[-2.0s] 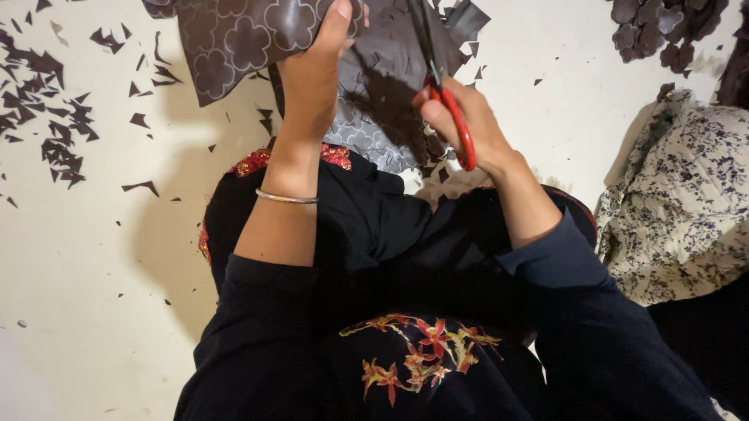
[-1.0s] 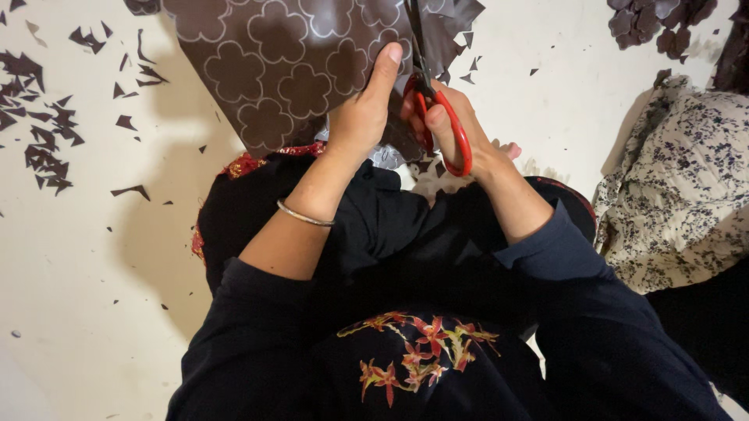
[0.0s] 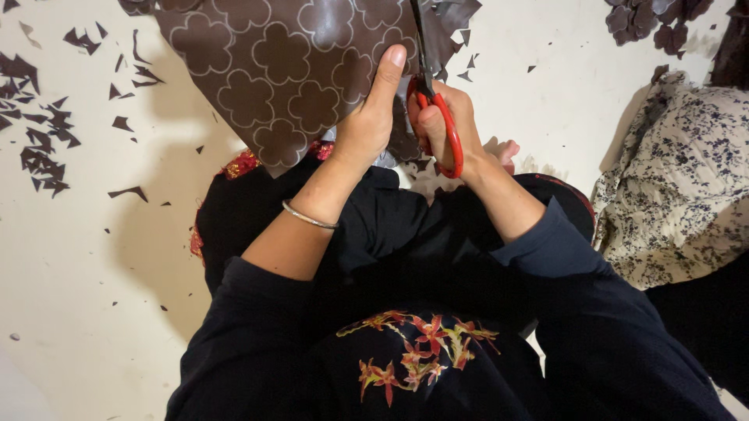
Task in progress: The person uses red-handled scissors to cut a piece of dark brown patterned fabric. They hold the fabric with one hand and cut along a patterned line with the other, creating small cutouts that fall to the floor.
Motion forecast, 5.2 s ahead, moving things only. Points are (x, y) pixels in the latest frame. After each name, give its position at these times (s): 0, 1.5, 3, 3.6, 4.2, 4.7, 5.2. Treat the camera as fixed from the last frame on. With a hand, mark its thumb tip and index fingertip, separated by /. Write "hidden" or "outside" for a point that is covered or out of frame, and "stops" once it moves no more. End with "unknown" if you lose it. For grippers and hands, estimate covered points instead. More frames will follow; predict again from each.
red-handled scissors: (426, 87) (430, 78) (482, 44) (421, 94) (426, 88) (428, 85) (434, 86)
brown flower-patterned fabric sheet: (293, 64) (283, 62) (325, 22) (307, 24) (332, 31) stops
left hand: (395, 55)/(408, 54) (372, 49)/(383, 48) (347, 21)/(339, 14) (357, 16)/(352, 19) (382, 36)/(378, 33) (386, 29)/(385, 32) (382, 32)/(379, 25)
right hand: (434, 117)/(423, 123) (439, 100)/(431, 121) (441, 76)/(448, 65) (411, 130)/(416, 116) (433, 124)/(423, 121) (448, 119)/(438, 121) (450, 118)/(452, 121)

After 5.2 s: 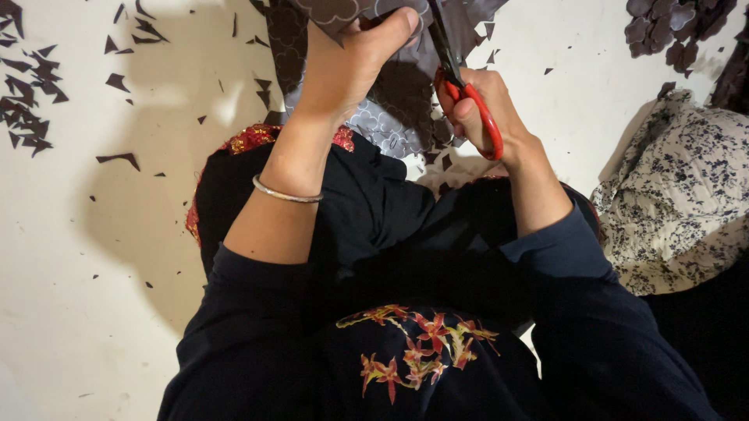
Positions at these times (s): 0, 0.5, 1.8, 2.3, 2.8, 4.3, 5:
red-handled scissors: (453, 77) (460, 78) (460, 86) (462, 93) (452, 96) (441, 95) (449, 75)
brown flower-patterned fabric sheet: (357, 12) (369, 12) (428, 26) (435, 29) (437, 32) (439, 27) outside
left hand: (408, 14)/(406, 6) (405, 21)/(401, 14) (400, 41)/(399, 20) (400, 51)/(397, 49) (404, 74)/(401, 75) (412, 66)/(414, 58) (395, 37)/outside
right hand: (470, 112)/(465, 116) (477, 107)/(474, 114) (496, 113)/(479, 131) (512, 115)/(471, 139) (488, 129)/(463, 139) (505, 127)/(445, 143) (482, 96)/(432, 121)

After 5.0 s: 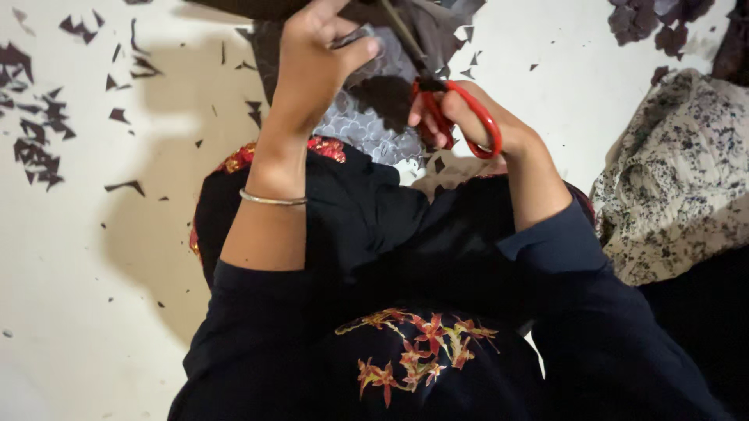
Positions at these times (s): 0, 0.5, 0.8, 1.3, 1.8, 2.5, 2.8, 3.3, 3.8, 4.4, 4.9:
red-handled scissors: (428, 80) (425, 102) (427, 114) (501, 120) (523, 187) (496, 155) (486, 59) outside outside (469, 15) (428, 42)
brown flower-patterned fabric sheet: (322, 9) outside stops
brown fabric flower cutout: (353, 39) (356, 50) (322, 35) (320, 46) (347, 69) (340, 24) (350, 11) (382, 12) (374, 26) (409, 31) outside
left hand: (373, 48)/outside (359, 59)/outside (332, 43)/outside (327, 34)/(331, 32) (355, 55)/(357, 35) (346, 21)/(339, 9) (358, 8)/(353, 0) (382, 8)/(379, 8) (379, 22)/(378, 22) (405, 29)/(408, 31) outside
right hand: (458, 97)/(419, 125) (429, 115)/(418, 142) (428, 132)/(430, 154) (519, 126)/(456, 138) (531, 203)/(471, 202) (455, 184)/(444, 184) (438, 89)/(444, 98) (407, 21)/(416, 19) (397, 26)/(402, 21) (430, 30)/(434, 28) (423, 54)/(400, 65)

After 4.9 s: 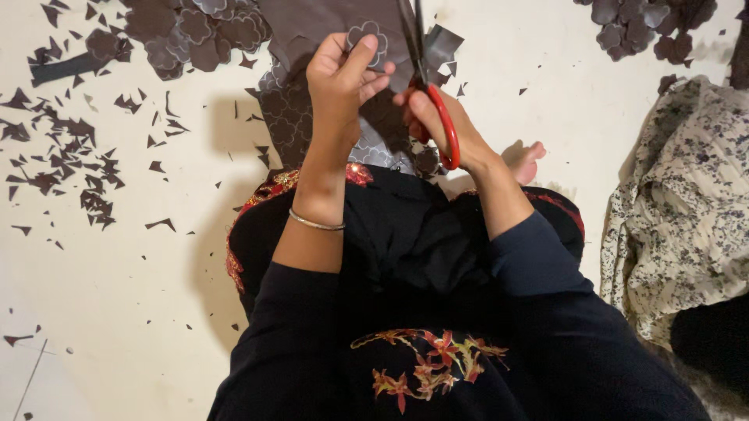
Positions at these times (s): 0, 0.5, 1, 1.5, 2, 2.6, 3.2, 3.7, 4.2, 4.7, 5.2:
red-handled scissors: (423, 80) (411, 95) (413, 96) (414, 96) (423, 94) (408, 102) (412, 97) (413, 95) (425, 89) (421, 88) (417, 94)
left hand: (371, 40)/(369, 44) (385, 47)/(378, 49) (391, 50)/(387, 51) (388, 49)/(383, 47) (379, 48)/(377, 48) (369, 43)/(365, 38) (383, 48)/(378, 44) (379, 45)/(373, 40) (373, 44)/(370, 38) (376, 55)/(380, 46) (382, 52)/(384, 56)
right hand: (417, 92)/(400, 103) (404, 116)/(396, 117) (416, 116)/(403, 124) (430, 116)/(416, 133) (428, 109)/(421, 136) (413, 122)/(394, 124) (422, 118)/(399, 127) (431, 117)/(414, 135) (433, 103)/(423, 134) (422, 108)/(411, 116) (425, 122)/(409, 125)

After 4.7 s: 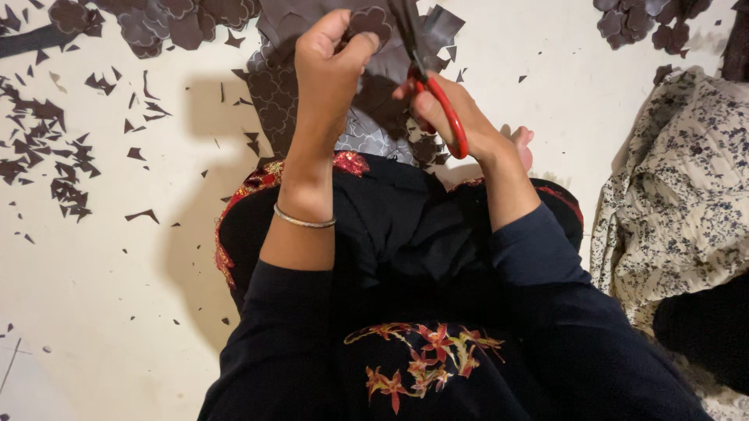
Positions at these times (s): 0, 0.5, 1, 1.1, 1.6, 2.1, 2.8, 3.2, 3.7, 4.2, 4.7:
red-handled scissors: (419, 72) (414, 79) (412, 81) (412, 81) (414, 82) (415, 81) (408, 82) (408, 81) (409, 78) (404, 84) (418, 72)
left hand: (372, 36)/(377, 26) (379, 33)/(380, 37) (380, 33)/(380, 40) (380, 39)/(378, 44) (385, 39)/(380, 40) (386, 42)/(381, 45) (382, 38)/(381, 40) (389, 34)/(384, 34) (380, 32)/(380, 34) stops
right hand: (420, 94)/(407, 102) (424, 109)/(404, 112) (431, 103)/(401, 118) (428, 106)/(394, 116) (444, 104)/(403, 121) (443, 104)/(402, 120) (430, 105)/(387, 118) (387, 115)/(398, 99) (412, 98)/(386, 100) (419, 106)/(394, 119) (429, 89)/(408, 122)

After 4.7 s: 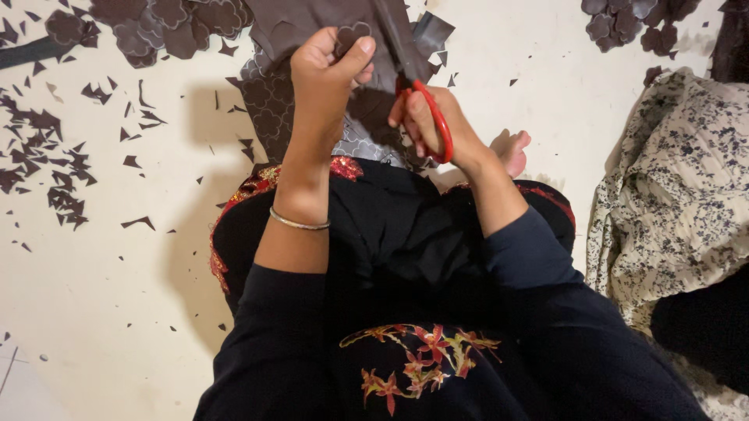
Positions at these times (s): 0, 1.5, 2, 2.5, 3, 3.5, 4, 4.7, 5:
red-handled scissors: (410, 77) (417, 60) (424, 47) (424, 42) (423, 40) (419, 40) (400, 38) (392, 62) (381, 78)
brown fabric flower cutout: (353, 41) (313, 45) hidden hidden hidden hidden hidden hidden hidden
brown fabric flower cutout: hidden hidden hidden hidden hidden (349, 79) (359, 66) (327, 40) (328, 41)
left hand: (366, 40)/(366, 41) (323, 41)/(320, 18) (334, 99)/(287, 54) (336, 109)/(335, 91) (348, 82)/(335, 70) (357, 59)/(349, 64) (363, 71)/(364, 68) (336, 39)/(330, 36) (338, 40)/(331, 37)
right hand: (419, 93)/(401, 126) (404, 82)/(415, 100) (401, 74)/(432, 91) (405, 71)/(440, 87) (400, 70)/(444, 85) (398, 74)/(443, 84) (382, 68)/(397, 79) (389, 75)/(376, 88) (380, 98)/(369, 104)

